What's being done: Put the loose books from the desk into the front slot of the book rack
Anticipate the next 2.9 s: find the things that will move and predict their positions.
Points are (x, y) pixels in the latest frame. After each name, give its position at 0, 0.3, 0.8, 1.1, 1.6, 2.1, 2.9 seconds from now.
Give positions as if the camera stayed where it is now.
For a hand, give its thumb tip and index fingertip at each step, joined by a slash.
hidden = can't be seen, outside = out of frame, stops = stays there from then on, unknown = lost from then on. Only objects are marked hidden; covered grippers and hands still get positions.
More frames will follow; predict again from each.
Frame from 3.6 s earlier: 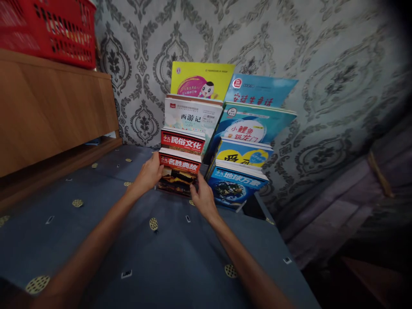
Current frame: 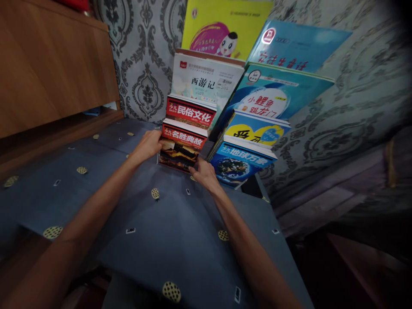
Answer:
stack of red-covered books: (181, 148) (180, 148) (181, 148) (184, 146) (201, 150) stops
right hand: (190, 167)/(192, 163) (190, 168)/(192, 163) (191, 161)/(195, 151) (203, 157)/(199, 150) (271, 181)/(256, 180) (276, 186)/(260, 187) (279, 188)/(261, 187)

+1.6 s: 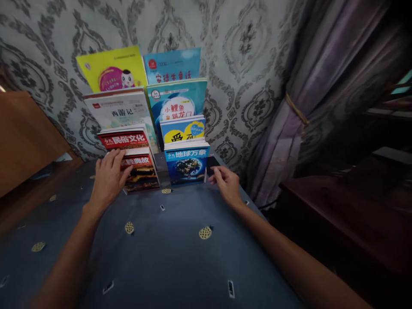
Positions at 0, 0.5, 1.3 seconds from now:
left hand: (131, 166)/(127, 151) (131, 158)/(126, 144) (169, 122)/(170, 106)
right hand: (213, 167)/(208, 170) (223, 169)/(217, 173) (225, 169)/(218, 173)

